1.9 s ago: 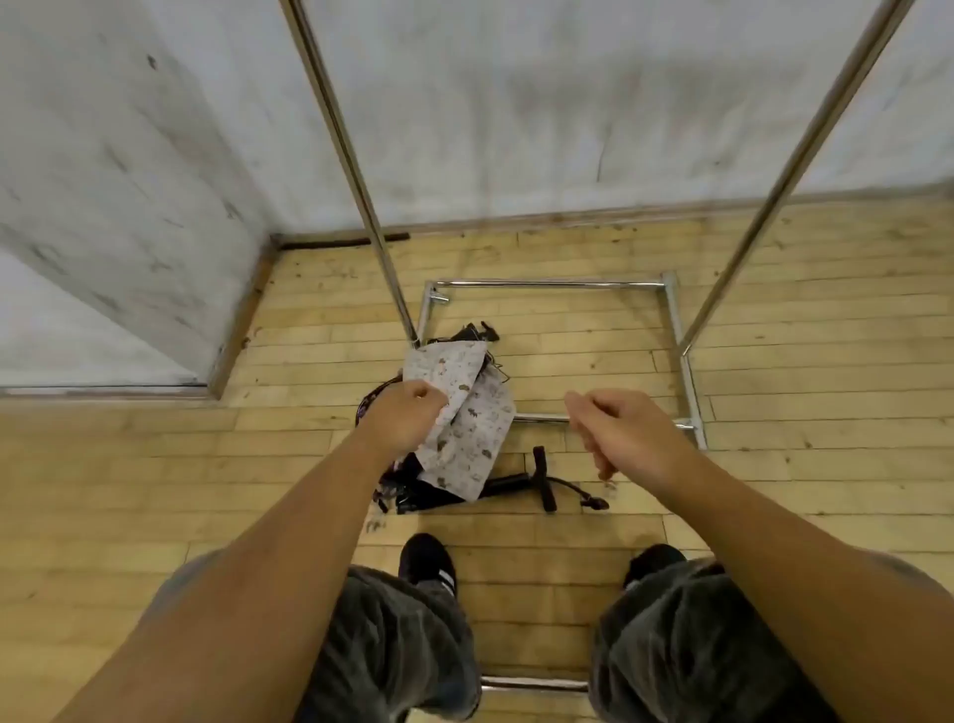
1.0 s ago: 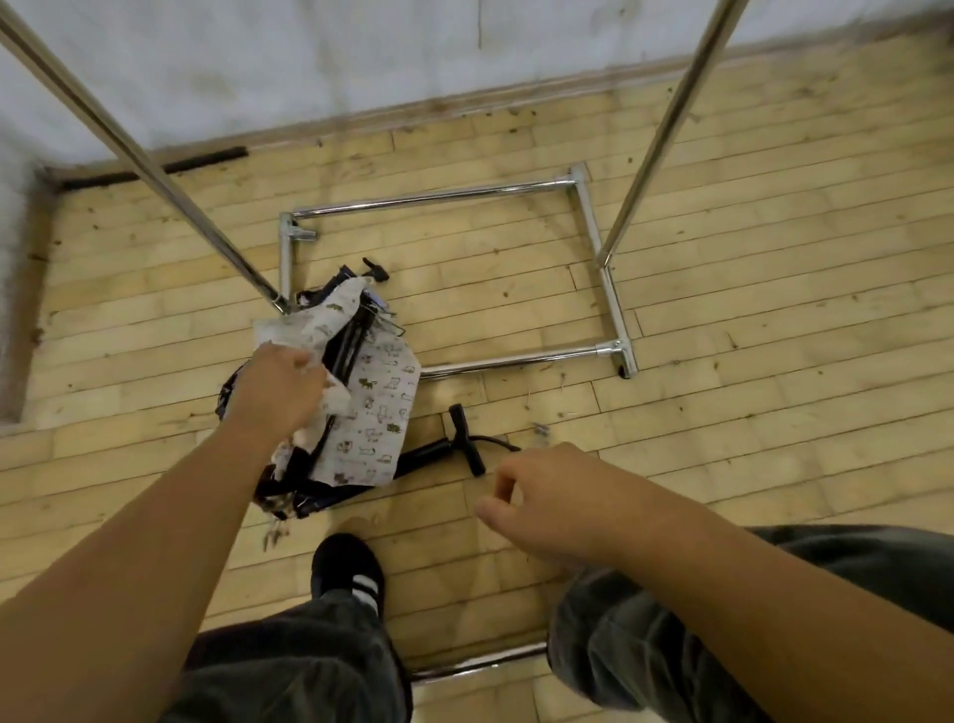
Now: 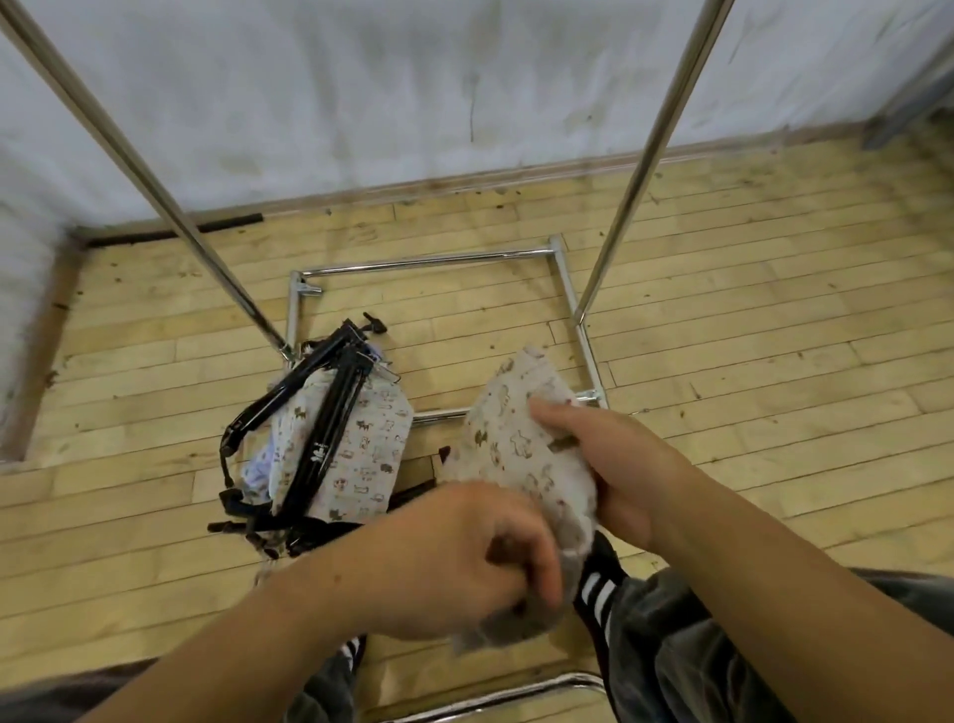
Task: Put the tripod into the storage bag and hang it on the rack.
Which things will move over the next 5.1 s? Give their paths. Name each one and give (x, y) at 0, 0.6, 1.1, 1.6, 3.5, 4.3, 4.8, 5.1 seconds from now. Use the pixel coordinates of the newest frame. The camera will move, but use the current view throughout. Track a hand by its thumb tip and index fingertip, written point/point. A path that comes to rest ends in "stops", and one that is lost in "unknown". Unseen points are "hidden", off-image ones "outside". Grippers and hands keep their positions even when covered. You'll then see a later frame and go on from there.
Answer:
cream patterned drawstring bag: (519, 470) (459, 444) (460, 480) (454, 523) (430, 447) (456, 411) (444, 448) (475, 460)
left hand: (524, 574)/(549, 600) (471, 418)/(469, 389) (491, 444)/(495, 422) (378, 483)/(426, 485) (410, 494)/(426, 408) (431, 438)/(436, 331) (394, 443)/(401, 369) (331, 462)/(315, 442)
right hand: (526, 408)/(512, 425) (440, 461)/(423, 445) (473, 424)/(482, 434) (529, 514)/(529, 485) (538, 454)/(547, 461) (501, 412)/(468, 374) (486, 393)/(480, 415) (477, 405)/(471, 397)

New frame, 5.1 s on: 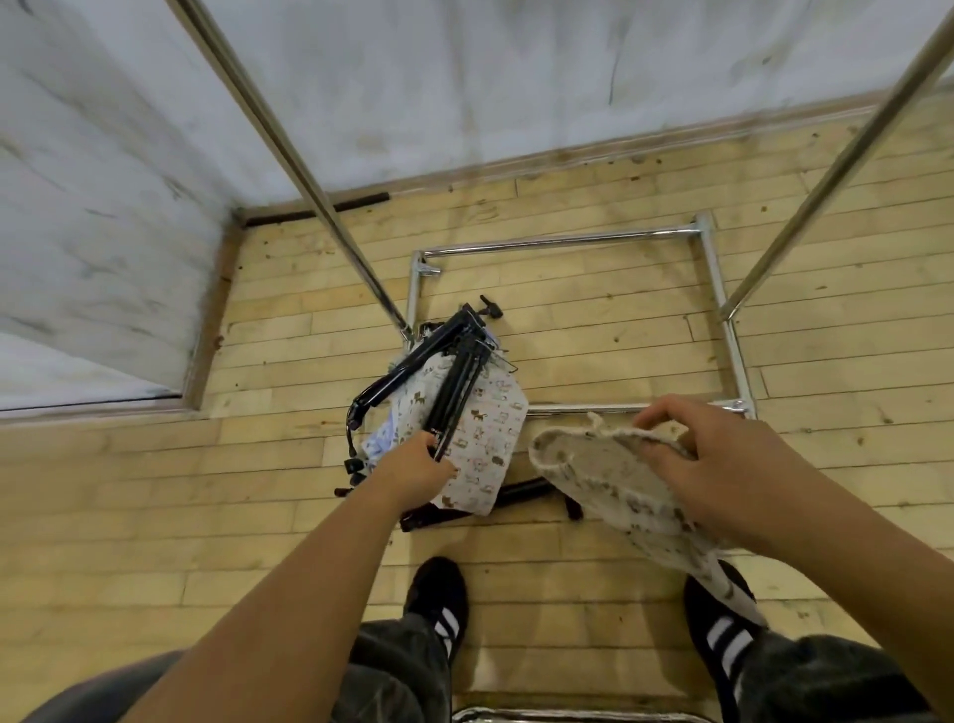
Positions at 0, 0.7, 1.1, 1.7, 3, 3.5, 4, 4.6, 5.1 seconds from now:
cream patterned drawstring bag: (626, 499) (592, 469) (605, 464) (612, 448) (583, 452) (598, 454) (571, 408) (561, 406) (527, 433)
black pump-like tripod with white logo: (455, 400) (451, 403) (447, 409) (469, 420) (662, 447) (695, 408) (727, 370) (786, 335) (783, 318)
left hand: (453, 460)/(437, 434) (431, 473)/(415, 454) (448, 468)/(408, 451) (490, 450)/(482, 465) (590, 471)/(571, 446) (528, 412)/(521, 452) (528, 422)/(504, 328) (519, 426)/(488, 318) (505, 422)/(458, 340)
right hand: (631, 434)/(623, 423) (657, 448)/(593, 403) (624, 485)/(595, 411) (618, 482)/(621, 387) (634, 462)/(605, 406) unknown

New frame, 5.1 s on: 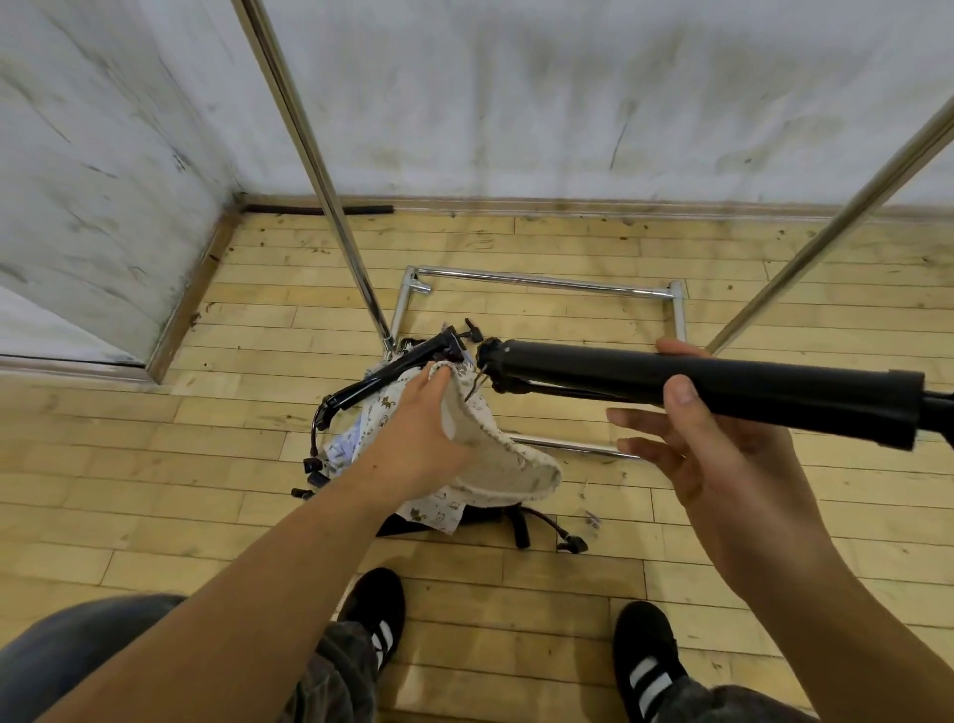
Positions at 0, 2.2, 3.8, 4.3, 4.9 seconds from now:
cream patterned drawstring bag: (492, 455) (602, 447) (490, 445) (492, 462) (519, 437)
black pump-like tripod with white logo: (723, 388) (627, 509) (758, 388) (796, 367) (621, 440)
left hand: (474, 441)/(443, 359) (600, 543)/(608, 410) (451, 464)/(450, 376) (432, 480)/(440, 393) (495, 465)/(492, 368)
right hand: (678, 385)/(660, 339) (573, 525)/(585, 495) (749, 334)/(753, 338) (826, 323)/(830, 324) (587, 462)/(598, 443)

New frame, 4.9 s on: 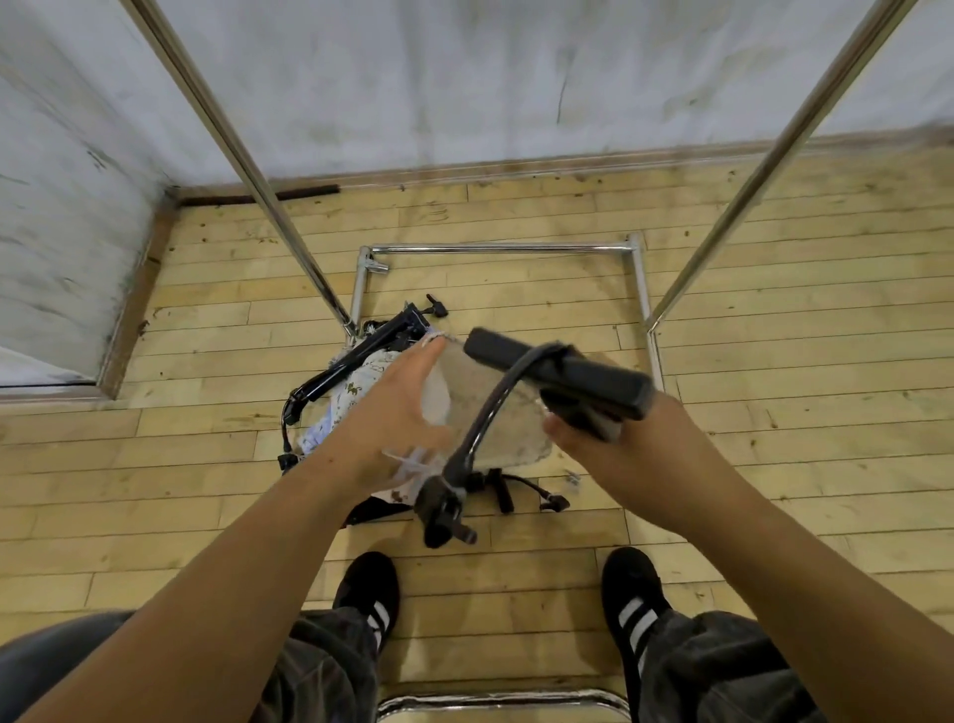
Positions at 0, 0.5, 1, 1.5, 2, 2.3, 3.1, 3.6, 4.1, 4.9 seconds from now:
cream patterned drawstring bag: (480, 405) (511, 419) (504, 390) (495, 374) (504, 400) (513, 396) (529, 403) (523, 440) (505, 449) (516, 424)
black pump-like tripod with white logo: (574, 395) (639, 437) (598, 432) (588, 410) (592, 393) (595, 390) (617, 382) (733, 497) (611, 593) (505, 542)
left hand: (459, 436)/(446, 339) (475, 431)/(507, 321) (482, 447)/(546, 340) (421, 366)/(441, 349) (416, 363)/(422, 368) (435, 388)/(444, 380) (463, 378)/(472, 391) (528, 412)/(533, 405) (531, 406)/(539, 403) (503, 399)/(512, 399)
right hand: (543, 421)/(551, 401) (566, 435)/(574, 383) (556, 448)/(572, 382) (565, 433)/(579, 395) (575, 422)/(581, 389) (580, 416)/(586, 382) (605, 400)/(619, 376) (580, 460)/(586, 427) (533, 507)/(546, 488) (550, 431)/(539, 440)

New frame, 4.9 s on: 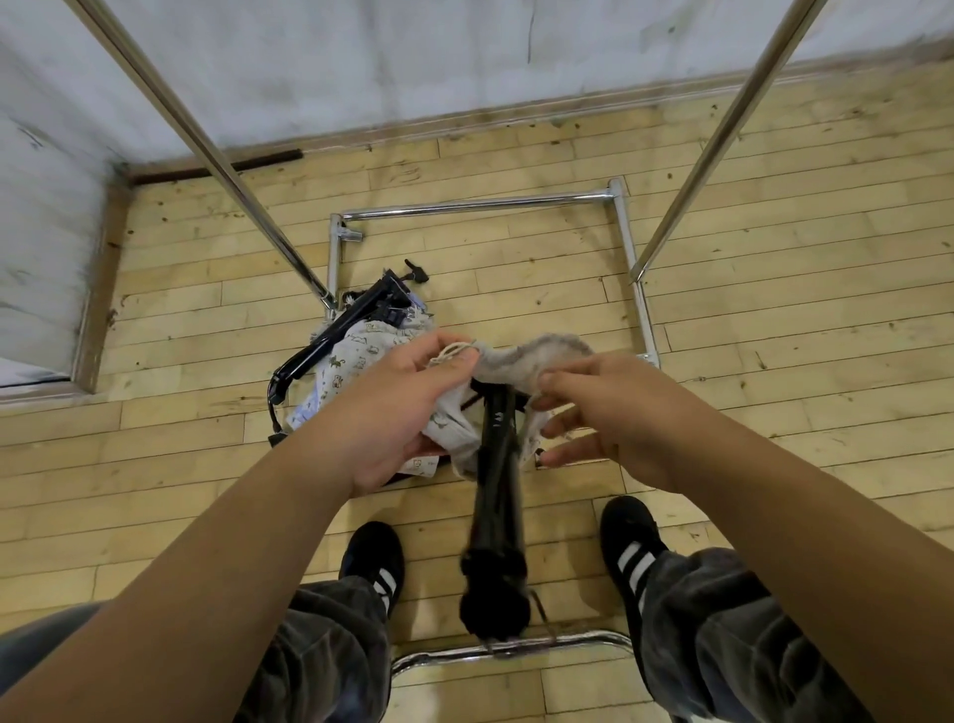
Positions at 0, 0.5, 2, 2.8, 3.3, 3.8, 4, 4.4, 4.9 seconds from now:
cream patterned drawstring bag: (499, 380) (513, 408) (468, 336) (522, 416) (523, 411) (527, 414) (521, 368) (525, 380) (523, 386)
black pump-like tripod with white logo: (496, 499) (468, 449) (532, 347) (521, 314) (522, 325) (523, 335) (485, 341) (503, 368) (499, 365)
left hand: (483, 355)/(494, 354) (427, 344)/(440, 363) (433, 275)/(453, 282) (493, 336)/(529, 328) (577, 395)/(557, 292) (562, 355)/(541, 319) (486, 319)/(479, 285) (509, 400)/(514, 352) (502, 381)/(473, 298)
right hand: (535, 385)/(525, 395) (562, 393)/(566, 355) (484, 409)/(498, 363) (504, 362)/(513, 345) unknown

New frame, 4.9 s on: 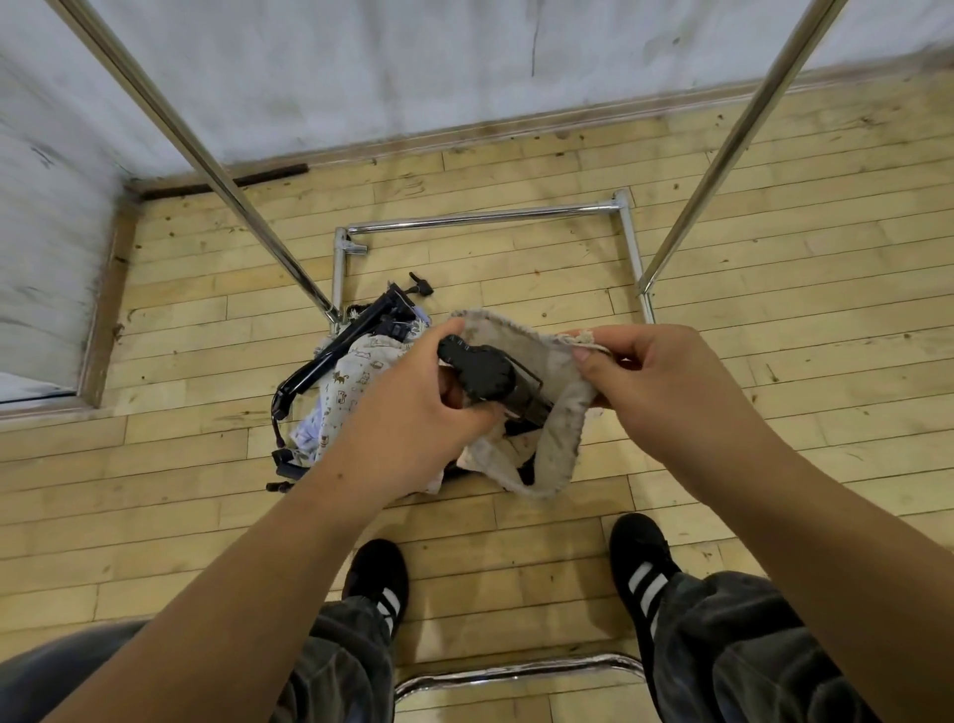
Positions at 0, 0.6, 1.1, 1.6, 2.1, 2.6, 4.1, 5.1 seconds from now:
cream patterned drawstring bag: (529, 410) (518, 426) (503, 431) (498, 435) (499, 456) (531, 445) (555, 435) (524, 439)
black pump-like tripod with white logo: (504, 388) (497, 371) (503, 364) (495, 390) (486, 411) (542, 417) (557, 438) (519, 449)
left hand: (507, 405)/(477, 318) (457, 371)/(466, 377) (459, 368)/(456, 343) (465, 335)/(469, 353) (524, 419)/(521, 418) (519, 387)/(525, 346) (552, 420)/(569, 385) (503, 391)/(536, 359)
right hand: (575, 346)/(548, 351) (596, 344)/(584, 374) (555, 362)/(551, 392) (550, 355)/(552, 399) (507, 381)/(501, 436) (535, 392)/(513, 389) (541, 415)/(578, 437) (526, 392)/(535, 427)

